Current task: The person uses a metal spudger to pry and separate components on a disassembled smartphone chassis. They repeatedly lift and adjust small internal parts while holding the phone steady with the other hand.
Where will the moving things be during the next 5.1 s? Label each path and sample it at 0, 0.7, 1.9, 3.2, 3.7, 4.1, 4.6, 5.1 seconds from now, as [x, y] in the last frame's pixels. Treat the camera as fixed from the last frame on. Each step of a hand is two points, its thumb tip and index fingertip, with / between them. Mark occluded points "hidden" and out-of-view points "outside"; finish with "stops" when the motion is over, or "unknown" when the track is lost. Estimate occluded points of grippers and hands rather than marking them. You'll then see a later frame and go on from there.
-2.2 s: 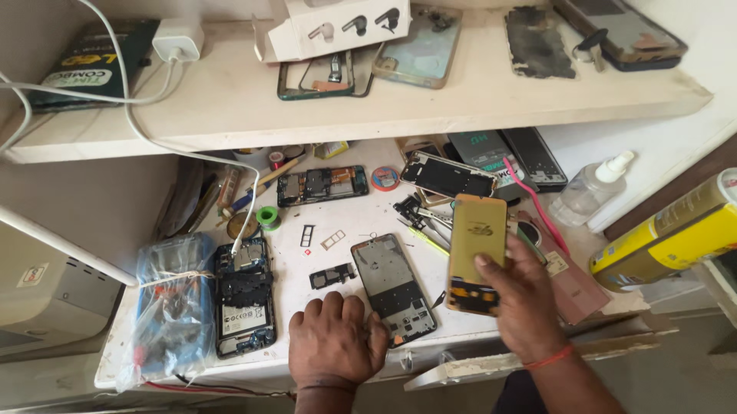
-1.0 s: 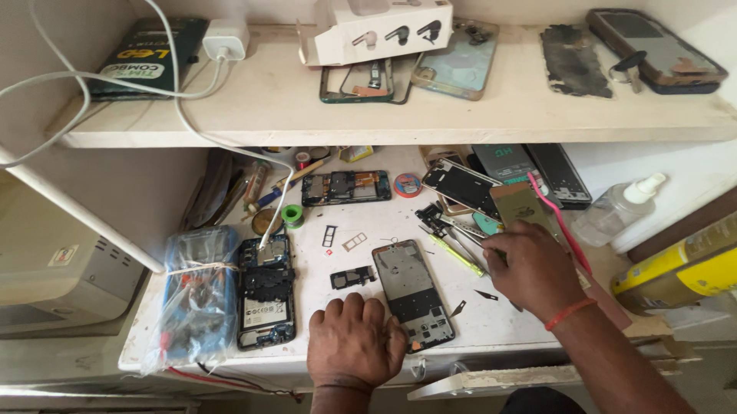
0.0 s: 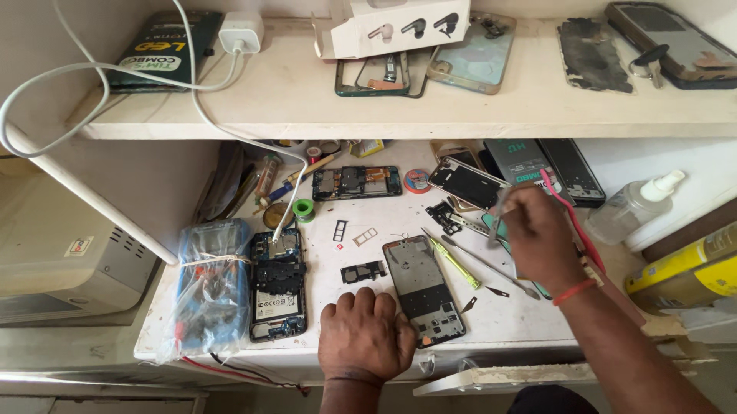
metal spudger: [499, 219] [514, 236] [534, 386] [518, 389] [517, 389] [517, 390] [508, 369] [498, 352]
gray smartphone chassis: [424, 291] [437, 292] [438, 300] [435, 296] [432, 294] stops
left hand: [400, 322]/[383, 317] [422, 320]/[393, 320] [454, 370]/[419, 292] [454, 359]/[417, 286] [452, 356]/[414, 286] [452, 356]/[418, 284] [451, 349]/[420, 283] [451, 345]/[421, 281]
right hand: [506, 206]/[505, 206] [532, 254]/[528, 244] [508, 370]/[519, 356] [494, 363]/[509, 360] [493, 364]/[509, 361] [492, 361]/[506, 357] [487, 352]/[498, 340] [480, 340]/[488, 323]

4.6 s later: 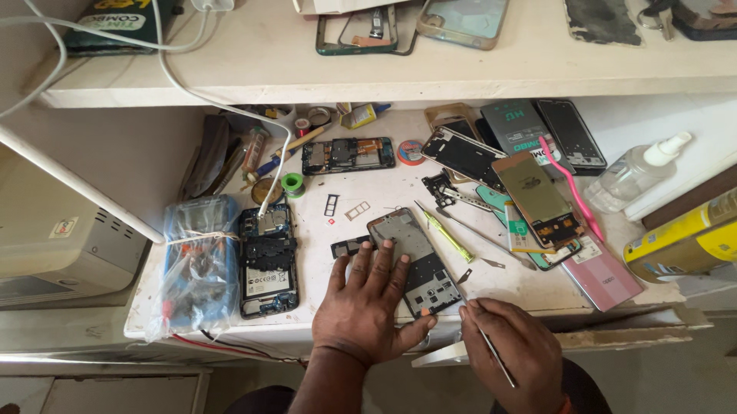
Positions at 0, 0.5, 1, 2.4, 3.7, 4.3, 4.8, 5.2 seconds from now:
metal spudger: [484, 336] [476, 320] [483, 326] [504, 300] [501, 324] [488, 315] [482, 305] [490, 262]
gray smartphone chassis: [415, 263] [414, 261] [412, 258] [423, 262] [422, 252] stops
left hand: [431, 318]/[400, 256] [431, 314]/[402, 254] [431, 312]/[400, 252] [428, 282]/[412, 255] [442, 294]/[419, 240] [441, 293]/[419, 241] stops
right hand: [464, 320]/[474, 308] [458, 309]/[465, 292] [463, 309]/[470, 295] [491, 286]/[493, 267] [481, 301]/[487, 294] [473, 294]/[477, 284] [466, 292]/[468, 280] [468, 253]/[473, 239]

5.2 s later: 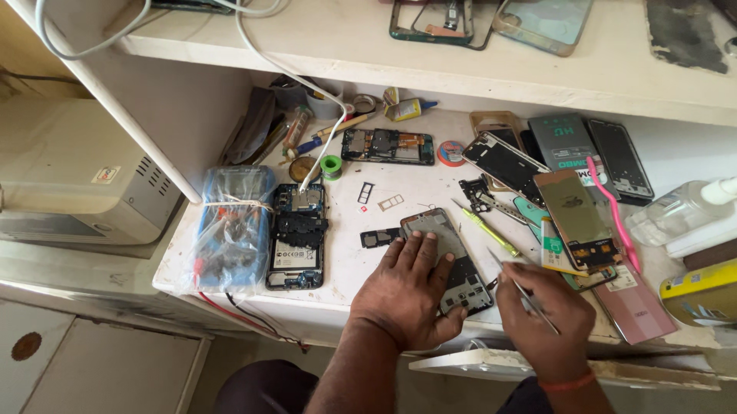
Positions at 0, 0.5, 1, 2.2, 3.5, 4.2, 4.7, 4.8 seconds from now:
metal spudger: [524, 292] [522, 355] [523, 358] [511, 349] [514, 346] [513, 340] [515, 336] [519, 339]
right hand: [500, 278]/[509, 265] [504, 334]/[512, 330] [505, 329]/[514, 331] [495, 330]/[497, 335] [496, 326]/[499, 324] [496, 314]/[501, 317] [497, 315]/[502, 309] [497, 316]/[502, 310]

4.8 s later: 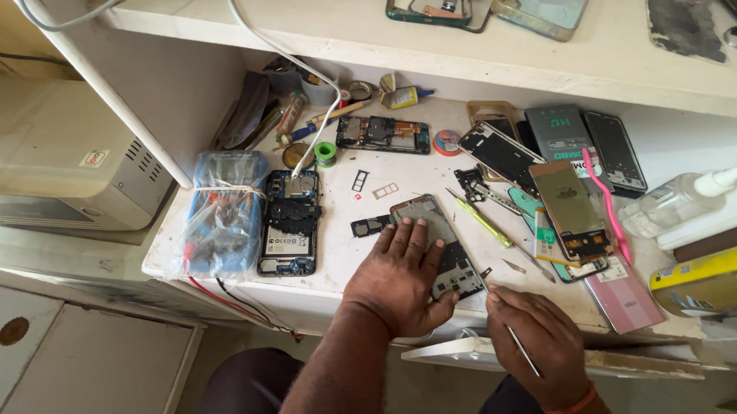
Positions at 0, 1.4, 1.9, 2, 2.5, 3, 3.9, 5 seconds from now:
metal spudger: [509, 329] [536, 284] [536, 273] [537, 272] [538, 274] [541, 285] [521, 298] [517, 321]
left hand: [451, 294]/[432, 239] [454, 292]/[434, 237] [454, 294]/[433, 237] [454, 294]/[433, 237] [455, 294]/[432, 238] [455, 294]/[434, 237] [444, 291]/[450, 274] [453, 304]/[445, 250]
right hand: [488, 307]/[493, 300] [509, 281]/[506, 268] [513, 275]/[507, 267] [514, 273]/[508, 266] [517, 276]/[508, 269] [517, 282]/[512, 270] [495, 295]/[490, 285] [493, 300]/[499, 285]

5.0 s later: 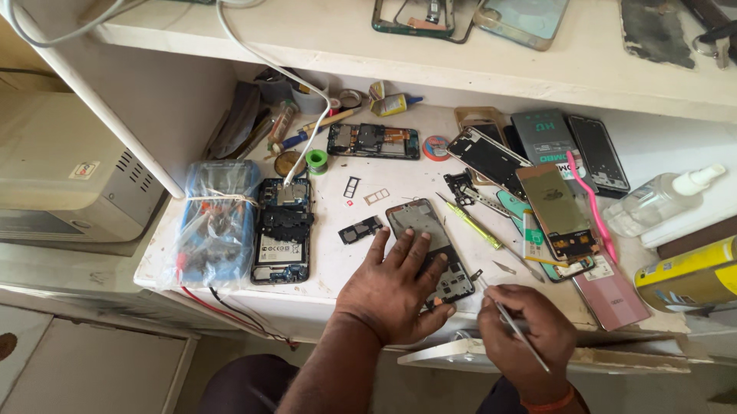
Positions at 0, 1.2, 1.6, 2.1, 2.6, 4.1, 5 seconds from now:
metal spudger: [512, 324] [489, 314] [489, 315] [488, 308] [486, 293] [504, 287] [511, 264]
right hand: [488, 304]/[494, 289] [469, 293]/[476, 284] [468, 294]/[473, 283] [466, 286]/[471, 276] [463, 271]/[470, 266] [475, 269]/[480, 262] [477, 261]/[476, 253]

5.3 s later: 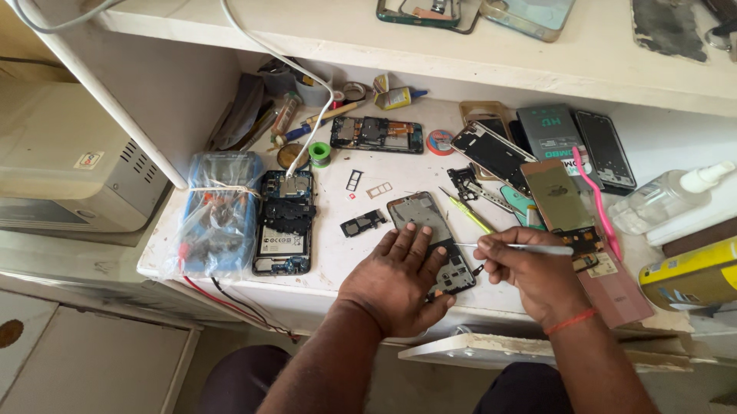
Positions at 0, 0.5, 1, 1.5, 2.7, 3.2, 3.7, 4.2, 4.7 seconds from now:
metal spudger: [514, 247] [512, 242] [525, 244] [511, 286] [500, 279] [489, 291] [487, 299] [477, 294] [467, 275]
left hand: [449, 299]/[437, 249] [448, 302]/[436, 250] [447, 303]/[436, 250] [449, 298]/[434, 242] [435, 293]/[430, 249] [439, 293]/[433, 242] [440, 292]/[433, 243] [435, 290]/[429, 243] [433, 289]/[427, 242]
right hand: [487, 244]/[485, 244] [492, 235]/[489, 240] [503, 235]/[497, 239] [475, 282]/[475, 271] [474, 270]/[475, 256] [468, 280]/[482, 274] [467, 284]/[477, 280] [458, 280]/[466, 276] [449, 261]/[457, 255]

